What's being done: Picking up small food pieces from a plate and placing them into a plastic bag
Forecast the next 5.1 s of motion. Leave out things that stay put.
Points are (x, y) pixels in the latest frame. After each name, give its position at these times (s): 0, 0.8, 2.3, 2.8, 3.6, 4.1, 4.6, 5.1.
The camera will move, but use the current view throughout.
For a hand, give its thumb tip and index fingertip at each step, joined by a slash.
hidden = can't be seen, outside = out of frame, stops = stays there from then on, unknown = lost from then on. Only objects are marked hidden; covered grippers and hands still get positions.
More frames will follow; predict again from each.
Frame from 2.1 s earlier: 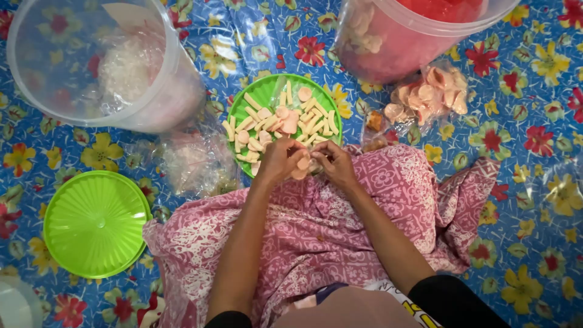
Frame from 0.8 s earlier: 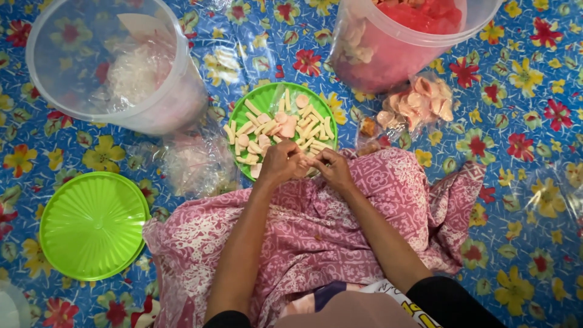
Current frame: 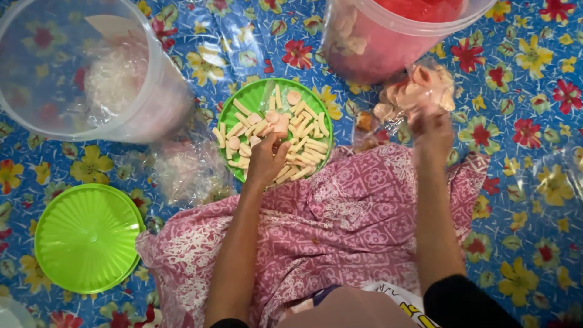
small clear plastic bag for stick crackers: hidden hidden (286, 168) (296, 166) (306, 159) (302, 172) (301, 162) (302, 157)
left hand: (289, 145)/(286, 136) (269, 140)/(271, 133) (281, 155)/(277, 135) (287, 154)/(289, 148) (198, 162)/(200, 152) (304, 180)/(301, 170) (291, 154)/(283, 154) (287, 154)/(270, 138)
right hand: (427, 106)/(430, 112) (323, 153)/(320, 147) (304, 167)/(300, 162) (312, 156)/(307, 158) (323, 151)/(313, 150) (306, 165)/(305, 162) (313, 158)/(312, 157) (313, 156)/(314, 156)

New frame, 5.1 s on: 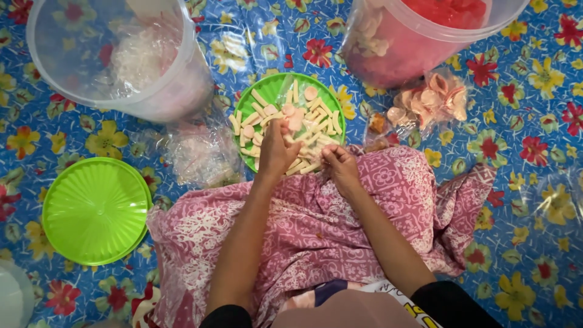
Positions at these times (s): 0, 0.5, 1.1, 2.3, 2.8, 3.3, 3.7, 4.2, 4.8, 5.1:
small clear plastic bag for stick crackers: (313, 151) (316, 156) (315, 156) (317, 161) (311, 159) (311, 158) (307, 141) (298, 136) (309, 143) (310, 145)
left hand: (301, 145)/(286, 127) (318, 158)/(316, 149) (314, 152)/(314, 152) (316, 157)/(311, 156) (304, 154)/(311, 145) (313, 160)/(315, 144) (298, 138)/(296, 129) (294, 135)/(293, 125) (301, 144)/(300, 134) (306, 145)/(303, 136)
right hand: (324, 151)/(325, 151) (319, 148)/(319, 151) (321, 147)/(321, 148) (323, 158)/(318, 151) (322, 158)/(316, 156) (318, 163)/(316, 153) (322, 136)/(318, 128) (313, 133)/(308, 125) (338, 142)/(341, 133) (335, 145)/(337, 135)

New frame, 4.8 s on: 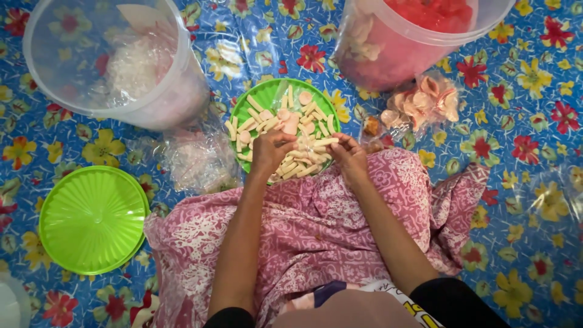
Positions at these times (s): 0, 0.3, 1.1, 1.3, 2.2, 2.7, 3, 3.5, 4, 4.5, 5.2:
small clear plastic bag for stick crackers: (305, 146) (306, 148) (309, 151) (309, 151) (296, 135) (305, 144) (309, 150) (307, 151) (307, 153) (309, 150) (291, 133)
left hand: (298, 147)/(296, 137) (302, 148)/(300, 139) (305, 152)/(306, 136) (307, 153)/(308, 137) (290, 132)/(290, 121) (296, 142)/(299, 131) (302, 153)/(306, 136) (304, 156)/(304, 128) (303, 153)/(305, 137) (304, 146)/(307, 135) (284, 129)/(282, 120)
right hand: (334, 145)/(337, 136) (331, 147)/(333, 138) (322, 147)/(321, 143) (319, 148)/(319, 144) (310, 147)/(310, 139) (318, 146)/(318, 139) (318, 150)/(321, 144) (315, 149)/(320, 143) (314, 145)/(316, 141) (319, 140)/(323, 138) (294, 157)/(295, 148)

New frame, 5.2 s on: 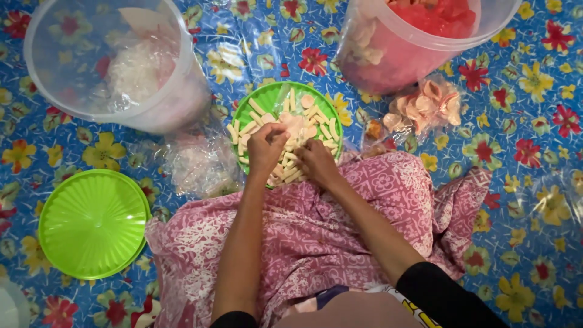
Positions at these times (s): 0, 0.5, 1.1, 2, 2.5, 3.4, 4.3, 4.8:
small clear plastic bag for stick crackers: (293, 139) (307, 147) (312, 154) (315, 157) (316, 159) (313, 168) (311, 165) (310, 163)
left hand: (287, 135)/(284, 127) (296, 142)/(294, 133) (302, 155)/(303, 143) (309, 163)/(310, 151) (309, 155)/(310, 148) (311, 167)/(311, 155) (312, 154)/(312, 150) (308, 149)/(306, 152)
right hand: (296, 163)/(297, 153) (322, 155)/(323, 146) (322, 155)/(324, 144) (320, 151)/(323, 147) (327, 147)/(328, 145) (317, 162)/(323, 147) (314, 156)/(314, 154) (314, 155)/(315, 160)

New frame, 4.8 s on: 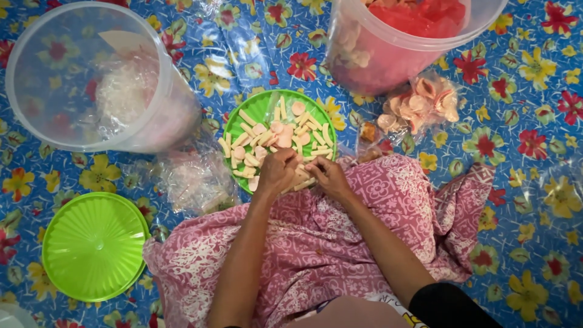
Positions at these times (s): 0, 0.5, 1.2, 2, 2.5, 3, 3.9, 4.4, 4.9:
small clear plastic bag for stick crackers: (302, 176) (299, 175) (342, 151) (438, 81) stops
small clear plastic bag: hidden hidden hidden hidden hidden (324, 150) (309, 176) stops
left hand: (299, 160)/(297, 163) (294, 159)/(291, 165) (285, 153)/(284, 147) (284, 159)/(286, 153) (285, 158)/(286, 154) (286, 147)/(286, 142) (311, 175)/(305, 172) stops
right hand: (307, 167)/(308, 170) (306, 170)/(307, 173) (364, 156)/(364, 160) (383, 129)/(394, 121) (341, 149)/(343, 137) (337, 147)/(337, 141) (308, 173)/(310, 170) (306, 177)/(307, 172) (310, 173)/(310, 169)

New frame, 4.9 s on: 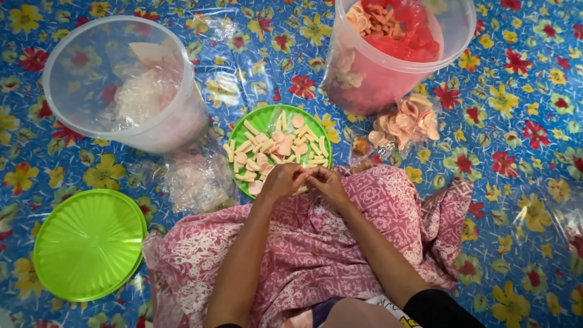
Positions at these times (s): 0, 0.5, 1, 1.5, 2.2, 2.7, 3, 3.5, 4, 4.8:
small clear plastic bag: (306, 180) (307, 177) (306, 176) (308, 174) (302, 174) (303, 176) (305, 176) (304, 175) (292, 148) (229, 149)
left hand: (305, 176)/(304, 174) (309, 178)/(307, 172) (303, 173)/(300, 172) (305, 172)/(299, 173) (293, 168)/(296, 155) (306, 175)/(304, 158) (307, 179)/(306, 163) (306, 173)/(305, 164) (286, 146)/(282, 143) (218, 147)/(213, 144)
right hand: (307, 178)/(307, 174) (309, 172)/(313, 165) (309, 171)/(314, 162) (312, 171)/(306, 168) (312, 177)/(313, 169) (309, 177)/(308, 169) (310, 177)/(310, 169) (312, 177)/(309, 168) (312, 168)/(309, 160) (309, 170)/(306, 165)

